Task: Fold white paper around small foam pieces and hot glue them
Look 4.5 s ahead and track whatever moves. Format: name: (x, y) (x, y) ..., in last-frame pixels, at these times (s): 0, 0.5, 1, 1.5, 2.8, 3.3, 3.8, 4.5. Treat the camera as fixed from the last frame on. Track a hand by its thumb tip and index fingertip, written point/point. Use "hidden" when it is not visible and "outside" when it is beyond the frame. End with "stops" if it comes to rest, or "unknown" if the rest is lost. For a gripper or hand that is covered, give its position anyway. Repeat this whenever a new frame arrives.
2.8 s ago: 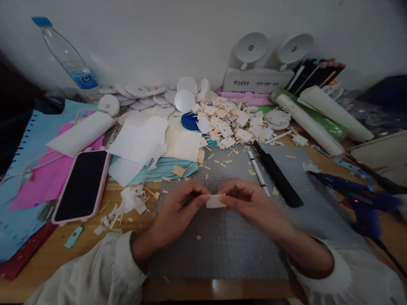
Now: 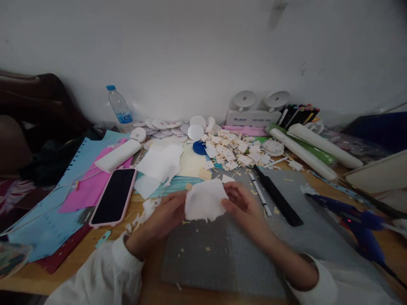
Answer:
white paper sheet with ragged edge: (206, 200) (204, 215) (207, 221) (208, 219) (224, 230) (223, 225) (225, 226) (223, 230)
left hand: (190, 191)/(198, 199) (204, 216)/(205, 216) (205, 221)/(208, 221) (205, 224)/(210, 218) (227, 215)/(219, 221) (226, 213)/(223, 216) (224, 211)/(222, 212) (226, 212)/(225, 210)
right hand: (222, 201)/(224, 191) (208, 180)/(207, 175) (210, 170)/(213, 174) (209, 164)/(214, 174) (227, 214)/(229, 216) (227, 212)/(234, 214) (231, 211)/(232, 209) (228, 209)/(231, 214)

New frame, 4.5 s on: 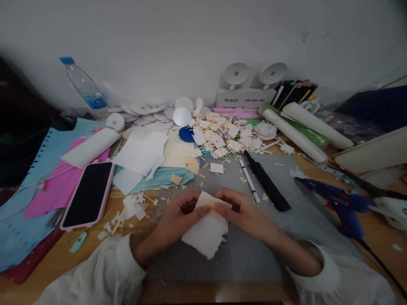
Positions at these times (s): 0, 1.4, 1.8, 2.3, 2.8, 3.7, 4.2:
white paper sheet with ragged edge: (207, 226) (204, 221) (206, 227) (208, 228) (212, 211) stops
small yellow foam rectangle: (216, 209) (211, 216) (216, 221) (218, 223) (226, 211) (225, 207) (220, 208)
left hand: (211, 206)/(210, 204) (207, 206)/(204, 212) (207, 206)/(207, 213) (209, 211)/(208, 214) (200, 204)/(207, 197) (204, 211)/(208, 200) (204, 211)/(209, 200)
right hand: (213, 204)/(217, 208) (211, 209)/(217, 206) (211, 208)/(216, 207) (213, 209)/(215, 209) (220, 199)/(220, 201) (223, 212)/(222, 202) (217, 200)/(219, 201)

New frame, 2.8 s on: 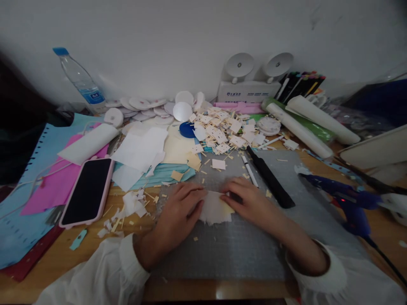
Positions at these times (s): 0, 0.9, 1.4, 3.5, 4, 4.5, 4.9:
small yellow foam rectangle: (228, 208) (227, 204) (222, 206) stops
left hand: (201, 201)/(209, 194) (205, 209)/(210, 197) (205, 208)/(211, 197) unknown
right hand: (222, 196)/(222, 198) (226, 209)/(224, 199) (219, 197)/(221, 198) (221, 198)/(218, 200) (219, 197)/(218, 199) (214, 195)/(215, 196) (214, 195)/(216, 196)

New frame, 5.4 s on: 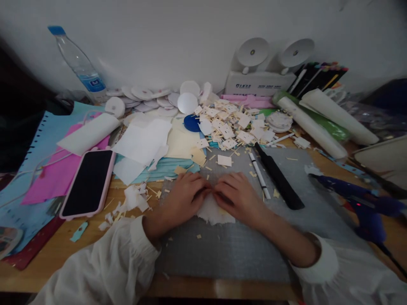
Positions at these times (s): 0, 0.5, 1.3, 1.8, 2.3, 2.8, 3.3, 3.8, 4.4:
white paper sheet with ragged edge: (214, 211) (213, 206) (217, 207) (217, 203) (226, 209) (224, 221) (228, 210) (227, 201) (221, 200)
small yellow foam rectangle: (223, 213) (222, 208) (227, 213) (225, 210) (229, 217) (230, 216) (231, 216) (225, 209) (221, 199)
small white paper scrap: hidden hidden hidden hidden hidden (201, 189) (168, 160) stops
left hand: (208, 190)/(210, 191) (209, 188)/(210, 190) (217, 193)/(215, 195) (218, 196)/(215, 202) (216, 194)/(214, 197) (208, 181)/(205, 188) (183, 167)/(174, 145) (218, 205)/(216, 211) (212, 192)/(204, 207)
right hand: (214, 195)/(216, 196) (215, 198)/(214, 191) (220, 199)/(224, 203) (225, 202)/(223, 203) (220, 201)/(227, 205) (233, 226)/(222, 224) (221, 200)/(226, 201) (227, 199)/(228, 187) (224, 200)/(221, 186)

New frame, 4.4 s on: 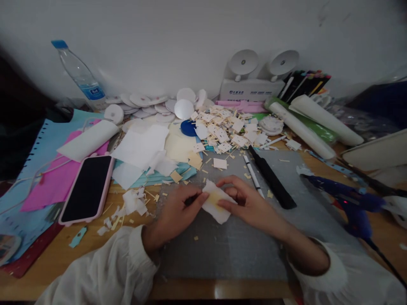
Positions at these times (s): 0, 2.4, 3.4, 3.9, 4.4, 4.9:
small yellow foam rectangle: (216, 201) (203, 191) (209, 202) stops
blue hot glue gun: (349, 199) (361, 154) (276, 197) stops
left hand: (208, 194)/(200, 209) (199, 191)/(206, 185) (209, 210)/(209, 193) (210, 211)/(210, 197) (208, 207)/(211, 194) (206, 207)/(209, 195)
right hand: (219, 201)/(217, 188) (292, 170)/(311, 171) (249, 200)/(258, 192) (248, 200)/(257, 194) (248, 200)/(256, 192) (253, 196)/(258, 192)

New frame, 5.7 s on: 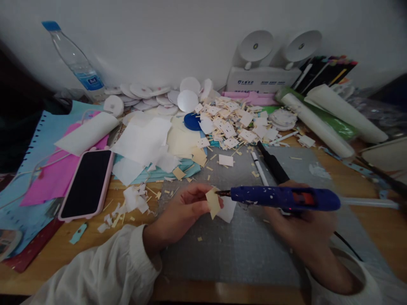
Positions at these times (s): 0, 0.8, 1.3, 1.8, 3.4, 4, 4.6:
small yellow foam rectangle: (213, 202) (211, 199) (211, 197) (212, 198) (217, 215) (214, 211) (203, 200)
blue hot glue gun: hidden (287, 203) (285, 206) (283, 207) (284, 205) (298, 197) hidden
left hand: (210, 205)/(214, 191) (208, 200)/(213, 188) (207, 198)/(212, 188) (208, 201)/(213, 191) (217, 220)/(220, 208) (211, 214)/(216, 201) (202, 203)/(207, 193)

